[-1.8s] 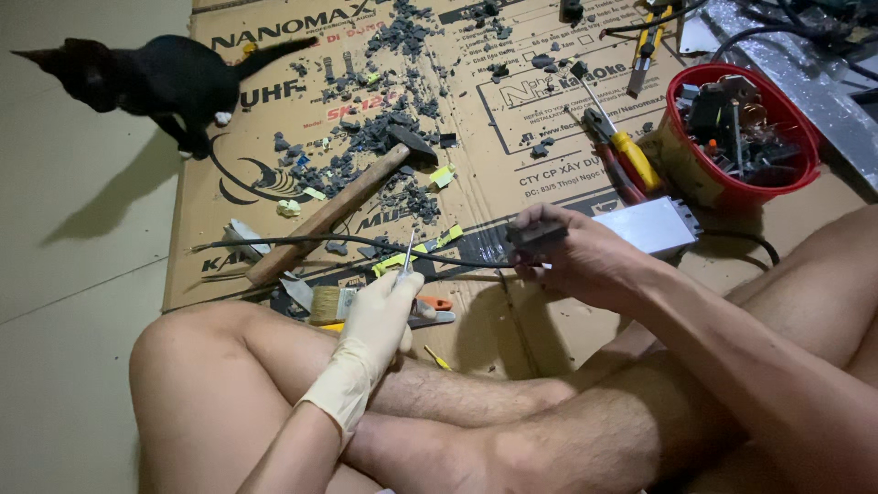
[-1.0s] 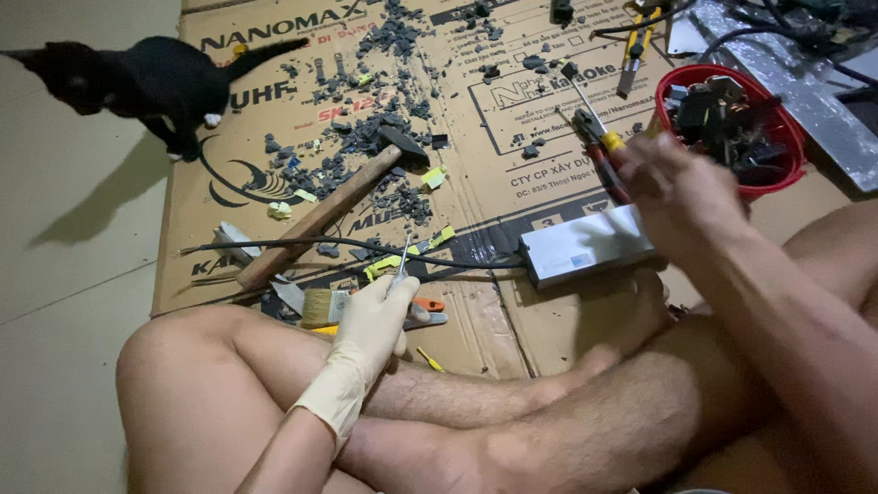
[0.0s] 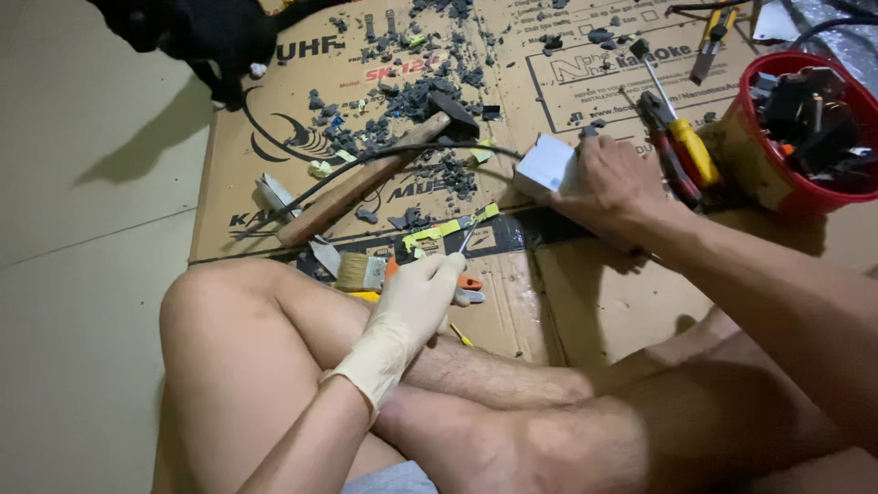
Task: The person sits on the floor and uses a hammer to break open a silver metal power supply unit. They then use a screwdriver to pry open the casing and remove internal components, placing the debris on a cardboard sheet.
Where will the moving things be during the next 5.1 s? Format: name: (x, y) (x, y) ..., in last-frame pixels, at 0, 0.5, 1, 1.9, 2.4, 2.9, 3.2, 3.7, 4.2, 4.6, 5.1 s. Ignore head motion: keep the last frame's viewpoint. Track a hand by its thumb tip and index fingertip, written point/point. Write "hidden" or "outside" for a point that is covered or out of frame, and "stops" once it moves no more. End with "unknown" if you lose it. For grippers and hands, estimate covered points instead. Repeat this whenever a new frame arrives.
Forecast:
silver metal power supply with black cables: (583, 192) (558, 187) (506, 219) (559, 246) (563, 243) (556, 245) (557, 242) (570, 237) (579, 236) stops
small amber-handled screwdriver: (458, 254) (450, 252) (427, 249) (474, 241) (472, 238) (471, 235) (470, 235) (469, 236) hidden hidden hidden
left hand: (464, 262)/(471, 277) (457, 261)/(466, 281) (432, 253)/(446, 272) (463, 265)/(466, 259) (476, 213)/(477, 214) (467, 209)/(459, 214) (467, 232)/(467, 244) (461, 232)/(461, 237) (497, 209)/(493, 217) (470, 216)/(459, 218) (504, 230)/(501, 236)
right hand: (552, 192)/(589, 159) (623, 215)/(541, 192) (523, 271)/(508, 186) (515, 286)/(549, 236) (514, 283)/(547, 236) (513, 284)/(548, 237) (510, 286)/(549, 235) (517, 282)/(548, 231) stops

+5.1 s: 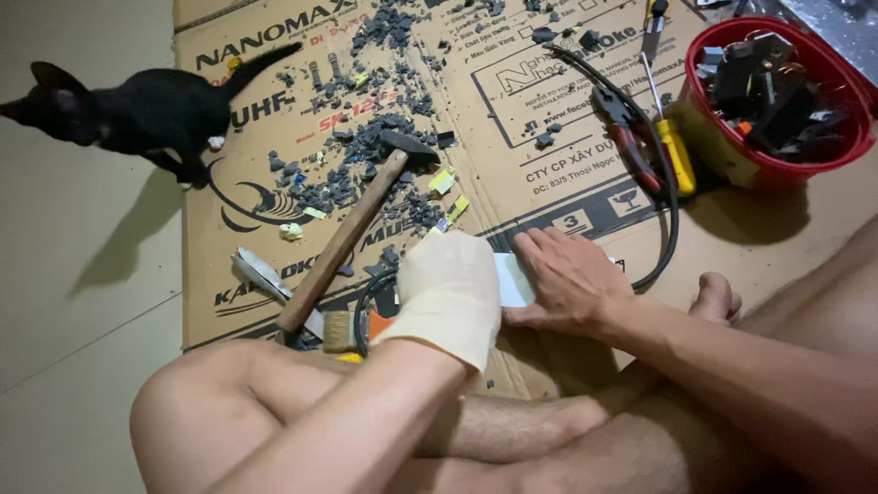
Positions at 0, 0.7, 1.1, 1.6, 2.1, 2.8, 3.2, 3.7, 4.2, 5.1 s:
silver metal power supply with black cables: (535, 283) (532, 281) (539, 283) (528, 287) (527, 285) (530, 279) (528, 280) (532, 292) (527, 289) (549, 219)
small amber-handled screwdriver: hidden hidden hidden (442, 315) (436, 326) (437, 314) (438, 307) (444, 322) (397, 317) (404, 367)
wooden-handled hammer: (351, 228) (351, 228) (351, 228) (351, 228) (351, 228) (351, 228) (351, 228) (351, 228) (351, 228) (383, 263)
left hand: (471, 271)/(471, 275) (449, 260)/(448, 264) (511, 253)/(519, 268) (444, 301)/(444, 288) (434, 313)/(440, 306) (466, 294)/(464, 296) (423, 302)/(434, 307) (433, 320)/(441, 320) (432, 285)/(444, 286) (414, 266)/(412, 274)
right hand: (491, 317)/(524, 260) (493, 316)/(524, 259) (508, 304)/(530, 260) (486, 319)/(517, 262) (485, 319)/(517, 262) (491, 313)/(525, 259) (486, 304)/(520, 260) (500, 328)/(522, 272) (497, 329)/(522, 269) (508, 254)/(521, 185)

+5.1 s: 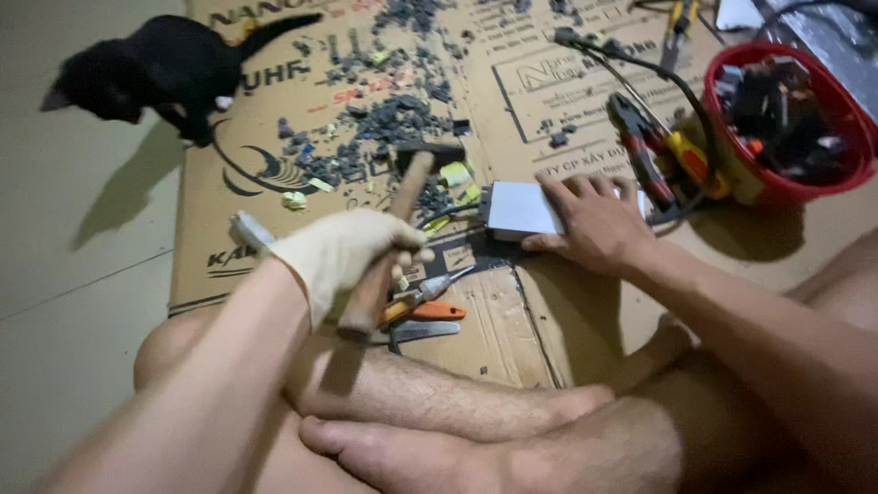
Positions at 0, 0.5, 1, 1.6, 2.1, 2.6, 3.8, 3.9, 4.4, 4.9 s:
silver metal power supply with black cables: (562, 211) (569, 217) (576, 214) (575, 212) (582, 241) (580, 249) (552, 174) (565, 162) (536, 178) (540, 190)
wooden-handled hammer: (394, 236) (432, 188) (448, 246) (427, 226) (418, 214) (450, 263) (353, 218) stops
left hand: (426, 242)/(422, 249) (431, 240)/(411, 233) (455, 287)/(425, 293) (442, 267)/(419, 284) (422, 277)/(400, 297) (447, 334)/(412, 332) (408, 199)/(425, 221) (395, 199)/(415, 218) (455, 224)/(433, 235) (530, 233)/(482, 188)
right hand: (519, 241)/(538, 176) (521, 241)/(549, 180) (530, 238)/(560, 185) (528, 239)/(561, 185) (528, 272)/(565, 223) (526, 279)/(561, 241) (561, 203)/(583, 162) (577, 188)/(590, 146) (555, 201)/(572, 196) (565, 218)/(579, 217)

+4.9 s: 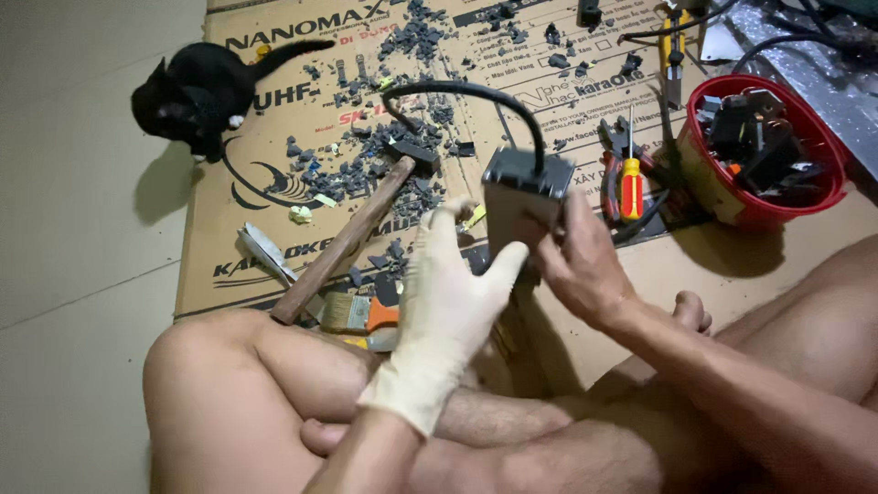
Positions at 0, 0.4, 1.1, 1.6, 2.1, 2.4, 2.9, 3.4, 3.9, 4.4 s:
silver metal power supply with black cables: (527, 206) (489, 233) (518, 222) (529, 226) (512, 226) (478, 239) (512, 215) (557, 265) (556, 277) (556, 277)
yellow and red screwdriver: (631, 170) (631, 170) (609, 138) (510, 148) (476, 146) (411, 182) (367, 239) (324, 247) (371, 245) (376, 254)
left hand: (516, 245)/(473, 204) (532, 235)/(473, 194) (549, 210)/(490, 164) (525, 214)/(516, 201) (520, 207)/(453, 175) (469, 225)/(431, 203) (445, 209)/(417, 240) (404, 205)/(409, 240) (410, 214)/(408, 229) (424, 249)/(419, 240)
right hand: (551, 233)/(564, 232) (572, 215)/(565, 187) (623, 107)/(621, 112) (491, 95)/(495, 120) (494, 102)/(493, 126) (454, 213)/(500, 162) (511, 252)/(501, 179) (550, 302)/(537, 249) (465, 244)/(468, 235) (467, 238)/(471, 249)

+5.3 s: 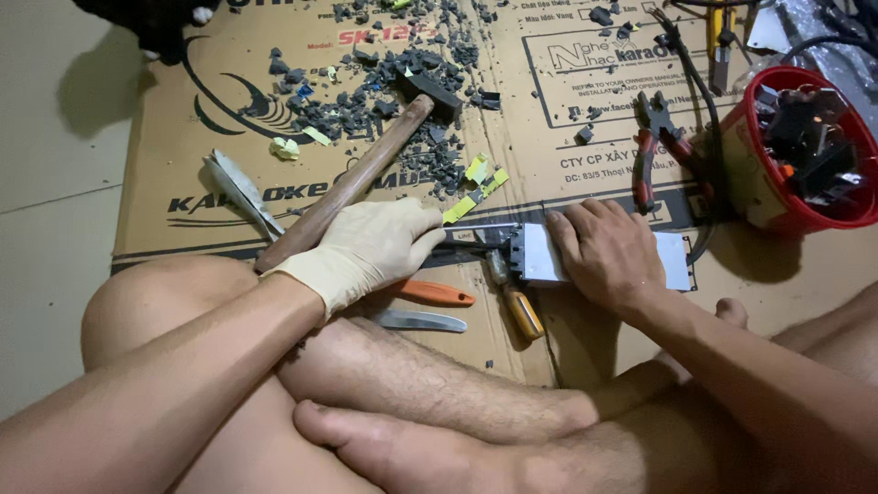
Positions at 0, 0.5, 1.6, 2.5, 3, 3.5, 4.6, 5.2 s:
silver metal power supply with black cables: (601, 258) (600, 255) (601, 254) (602, 251) (605, 249) (602, 224) (582, 256) (582, 258)
yellow and red screwdriver: (432, 228) (432, 228) (435, 228) (438, 208) (439, 223) (417, 249) (400, 301) (392, 293)
left hand: (438, 232)/(436, 232) (435, 231)/(432, 234) (439, 231)/(436, 234) (456, 214)/(426, 216) (479, 224)/(433, 238) (421, 255)/(439, 255) (410, 323)/(399, 293) (410, 306)/(408, 286)
right hand: (554, 212)/(561, 238) (552, 211)/(559, 235) (554, 212)/(561, 237) (550, 211)/(560, 235) (553, 213)/(568, 234) (551, 277)/(548, 191) (525, 325)/(516, 234) (523, 317)/(507, 228)

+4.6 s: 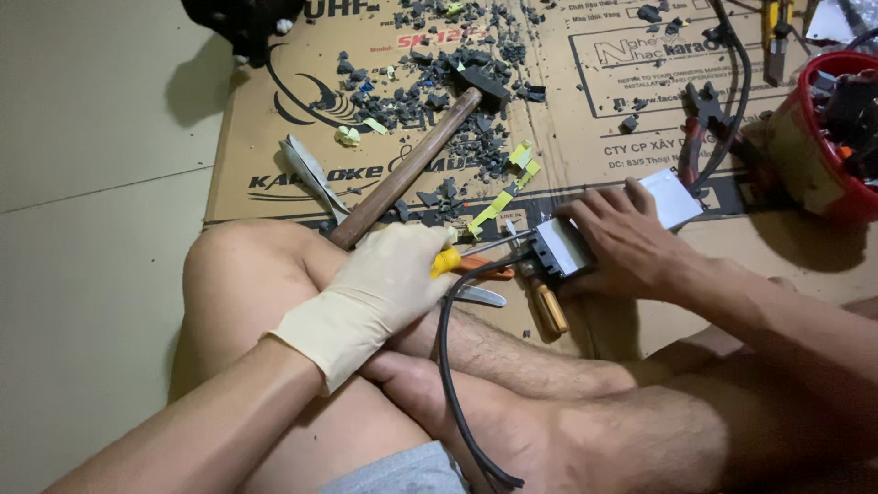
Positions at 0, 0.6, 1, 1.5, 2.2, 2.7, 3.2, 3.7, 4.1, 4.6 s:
yellow and red screwdriver: (444, 261) (438, 251) (442, 253) (451, 240) (444, 223) (443, 235) (455, 217) (442, 239) (447, 200) (449, 234)
left hand: (452, 280)/(444, 254) (453, 262)/(452, 248) (443, 268)/(445, 244) (459, 248)/(439, 244) (448, 239)/(447, 208) (469, 225)/(463, 245) (454, 230)/(460, 198) (474, 238)/(466, 253) (444, 215)/(443, 192) (463, 227)/(457, 241)

